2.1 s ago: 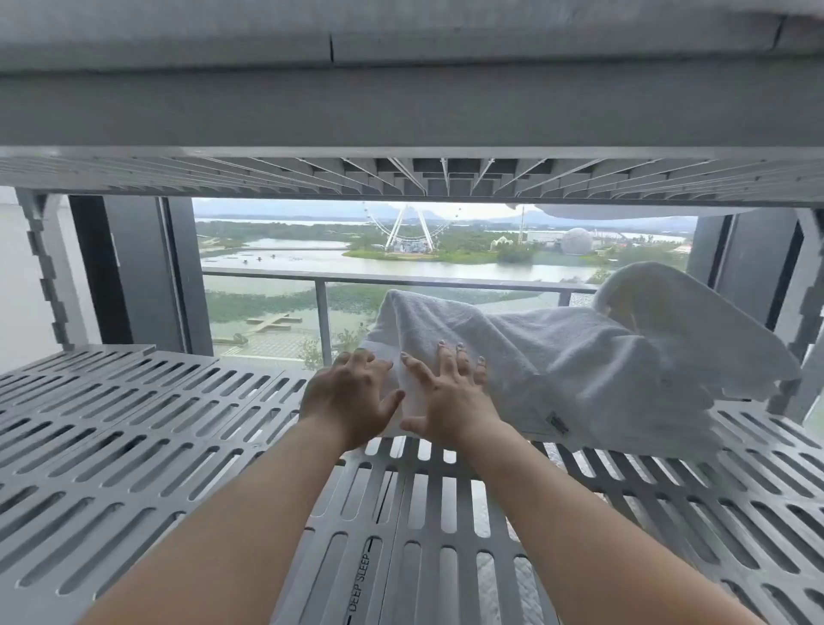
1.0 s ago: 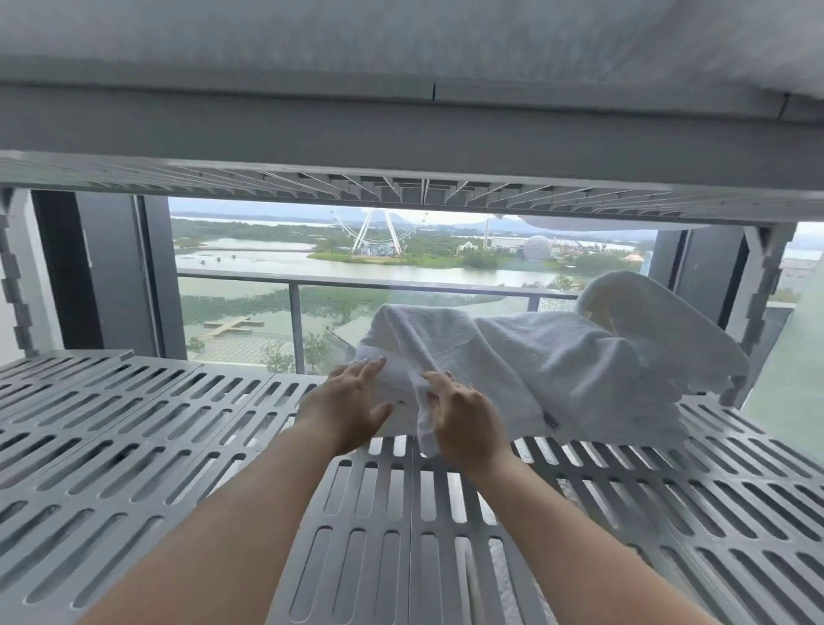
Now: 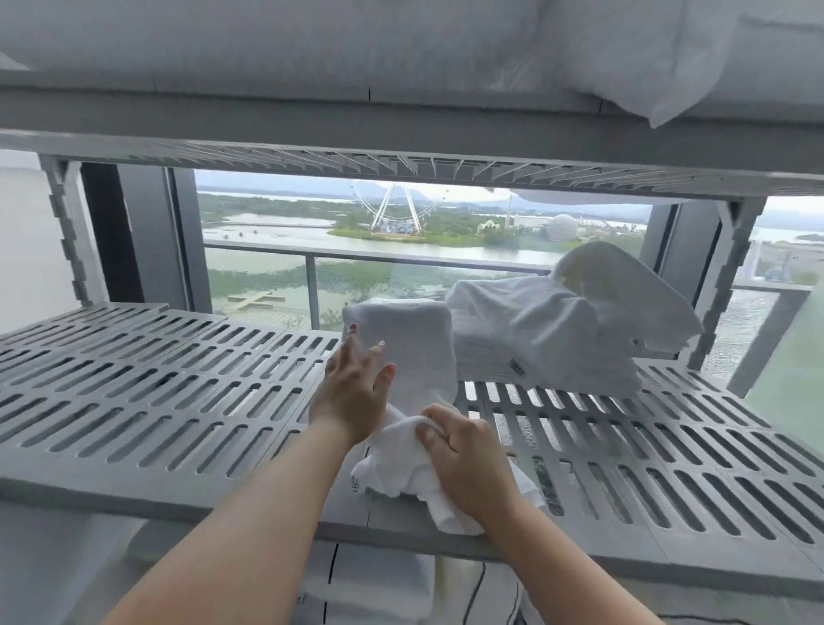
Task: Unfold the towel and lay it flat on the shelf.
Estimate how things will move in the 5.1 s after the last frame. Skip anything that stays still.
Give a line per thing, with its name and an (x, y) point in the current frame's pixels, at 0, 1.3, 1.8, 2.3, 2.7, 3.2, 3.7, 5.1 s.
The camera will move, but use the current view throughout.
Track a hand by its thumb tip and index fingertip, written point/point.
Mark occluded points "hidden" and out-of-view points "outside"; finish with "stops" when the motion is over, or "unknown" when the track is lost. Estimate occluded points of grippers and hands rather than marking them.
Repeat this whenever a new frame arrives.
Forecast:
white towel: (412, 406) (295, 432) (320, 434) (276, 401) stops
white towel: (528, 322) (528, 322) (528, 322) (528, 322) (528, 322) (523, 317) (494, 336) (527, 494)
left hand: (390, 366)/(383, 343) (253, 362)/(264, 361) (356, 353)/(358, 351) (450, 357)/(441, 347) (483, 365)/(473, 351) (449, 355)/(442, 340) (449, 347)/(443, 329) (527, 367)/(514, 366)
right hand: (423, 424)/(422, 433) (318, 407)/(313, 407) (390, 390)/(394, 380) (506, 373)/(505, 351) (528, 357)/(527, 320) (509, 347)/(501, 346) (480, 386)/(469, 375) (562, 463)/(568, 413)

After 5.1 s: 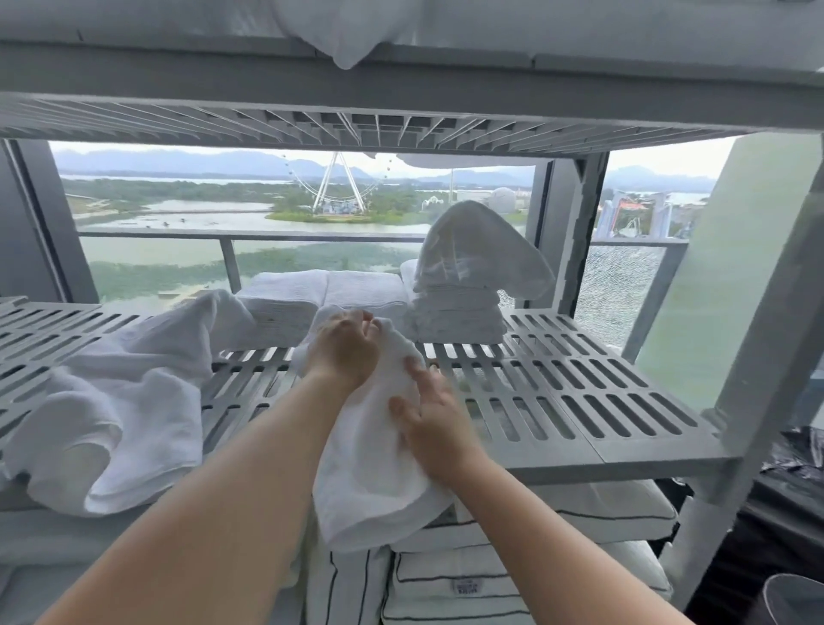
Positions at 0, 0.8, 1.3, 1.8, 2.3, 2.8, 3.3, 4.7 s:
white towel: (367, 432) (264, 392) stops
white towel with yellowish stain: (479, 255) (479, 255) (479, 255) (487, 256) (492, 254) (511, 275) (521, 310) (489, 362)
left hand: (372, 318)/(368, 320) (368, 292)/(361, 293) (424, 283)/(409, 275) (430, 290)/(418, 276) (447, 263)/(445, 247) (463, 274)/(473, 271) (450, 306)/(459, 314) (390, 351)/(397, 331)
right hand: (395, 399)/(409, 356) (388, 331)/(388, 324) (465, 289)/(469, 270) (469, 275)/(460, 268) (486, 274)/(475, 263) (496, 283)/(489, 271) (485, 321)/(479, 307) (465, 386)/(472, 378)

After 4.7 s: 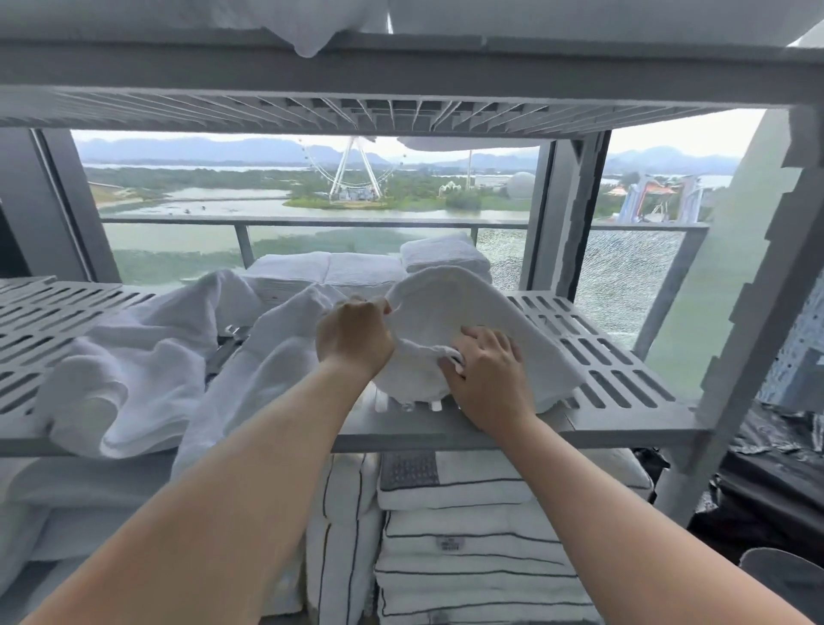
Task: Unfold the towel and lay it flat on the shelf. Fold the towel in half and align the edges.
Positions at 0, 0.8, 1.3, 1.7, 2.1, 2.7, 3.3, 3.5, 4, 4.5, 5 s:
white towel: (135, 367) (135, 367) (135, 367) (135, 367) (135, 367) (135, 367) (135, 367) (135, 367) (141, 369) (114, 386) (81, 390)
white towel: (264, 367) (264, 367) (264, 367) (264, 367) (302, 382) (345, 394) (331, 374) (331, 374) (356, 379) (391, 369) (391, 369)
white towel with yellowish stain: (470, 335) (473, 344) (563, 331) (592, 337) (426, 332) stops
left hand: (376, 324)/(385, 306) (413, 354)/(404, 321) (503, 344)/(501, 314) (415, 316)/(418, 303) (326, 334)/(284, 316) (407, 356)/(412, 356) (262, 337)/(262, 326) (221, 360)/(203, 313) (212, 331)/(183, 305) (178, 354)/(186, 357) (139, 366)/(163, 362)
right hand: (445, 357)/(454, 351) (483, 366)/(485, 343) (558, 355)/(565, 333) (473, 358)/(475, 331) (363, 349)/(365, 329) (421, 314)/(412, 311) (315, 347)/(324, 340) (257, 377)/(264, 360) (308, 385)/(304, 353) (235, 324)/(220, 285) (215, 335)/(215, 337)

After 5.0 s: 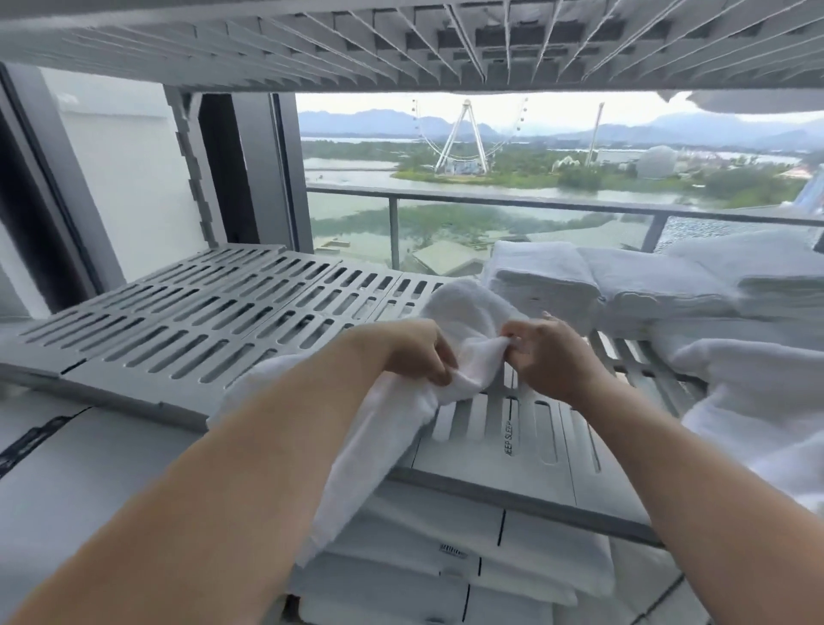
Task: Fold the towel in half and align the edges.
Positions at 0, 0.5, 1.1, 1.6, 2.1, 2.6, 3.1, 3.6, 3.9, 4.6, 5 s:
white towel: (393, 399) (377, 372) (355, 402) (403, 402) (475, 389) (451, 353) (435, 378) (445, 374) (445, 388) (415, 407) (408, 417)
left hand: (446, 379)/(460, 374) (458, 380)/(440, 348) (396, 367)/(402, 373) (412, 342)/(435, 341) (451, 301)/(433, 315) (410, 280)/(404, 270) (451, 347)/(439, 347) (464, 410)/(452, 387) (454, 453)/(448, 417) (415, 506)/(424, 457) (348, 421)/(373, 421)
right hand: (512, 348)/(510, 349) (514, 375)/(525, 381) (546, 391)/(544, 386) (605, 319)/(612, 311) (631, 338)/(631, 317) (570, 251)/(572, 238) (497, 360)/(512, 372) (496, 407)/(498, 389) (473, 453)/(494, 404) (533, 470)/(510, 445) (489, 484)/(475, 449)

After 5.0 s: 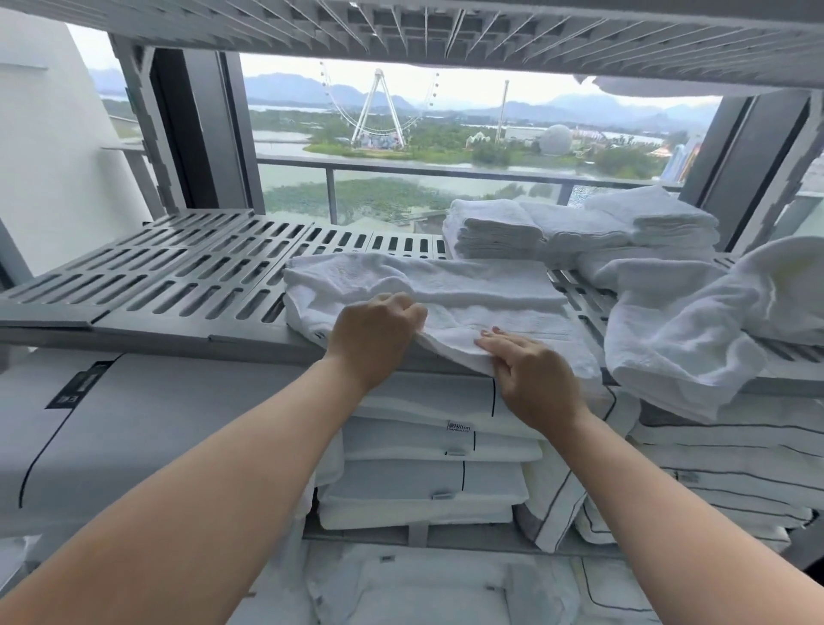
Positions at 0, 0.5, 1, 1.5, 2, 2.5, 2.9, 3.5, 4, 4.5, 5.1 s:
white towel: (444, 309) (448, 304) (430, 316) (420, 312) (422, 321) (424, 318) (427, 317) (426, 316) (429, 306) (434, 320) (421, 339)
left hand: (392, 323)/(410, 323) (305, 277)/(326, 271) (326, 364)/(309, 344) (325, 337)/(305, 330) (302, 371)/(309, 367) (303, 356)/(310, 347) (302, 353)/(309, 347) (300, 350)/(310, 346) (306, 313)/(311, 328) (282, 341)/(301, 353) (260, 394)/(282, 388)
right hand: (496, 356)/(482, 336) (507, 356)/(488, 337) (472, 377)/(483, 345) (512, 362)/(495, 334) (491, 414)/(497, 366) (504, 381)/(509, 363) (508, 385)/(514, 375) (531, 372)/(519, 364) (568, 359)/(546, 362) (588, 359)/(572, 356) (595, 392)/(566, 358)

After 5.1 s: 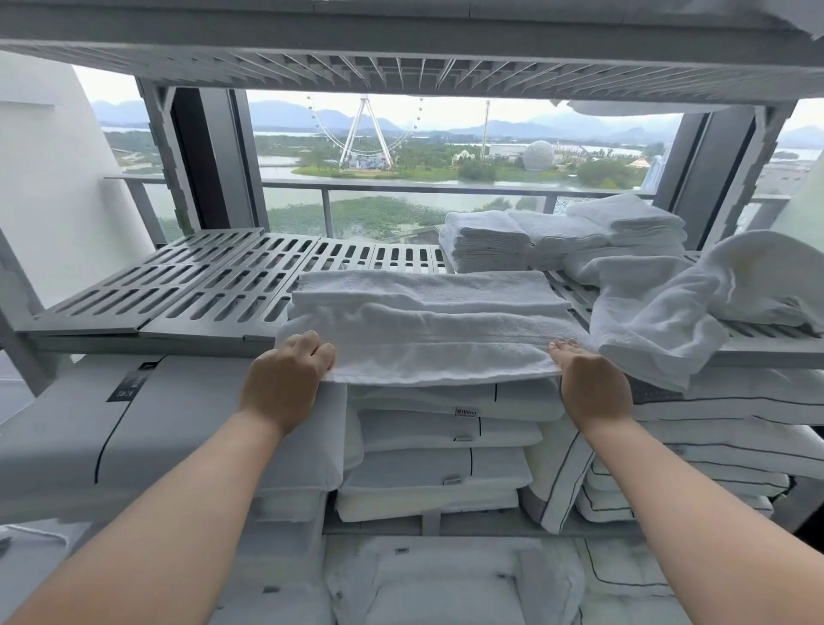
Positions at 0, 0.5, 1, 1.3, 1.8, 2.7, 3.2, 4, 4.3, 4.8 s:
white towel: (431, 329) (447, 330) (452, 332) (436, 330) (421, 337) (424, 333) (417, 338) (443, 332) (450, 332) (430, 338)
left hand: (294, 382)/(313, 376) (291, 380)/(304, 379) (313, 387)/(326, 376) (342, 316)/(349, 301) (369, 267)/(365, 274) (351, 263)/(358, 260) (346, 283)/(335, 289) (332, 295)/(343, 307) (335, 294)/(341, 304) (468, 302)/(466, 295)
right hand: (583, 368)/(557, 342) (576, 377)/(559, 349) (508, 379)/(526, 349) (513, 312)/(511, 304) (494, 289)/(494, 296) (491, 268)/(497, 263) (491, 284)/(498, 280) (556, 302)/(547, 308) (560, 305)/(549, 310) (530, 306)/(523, 305)

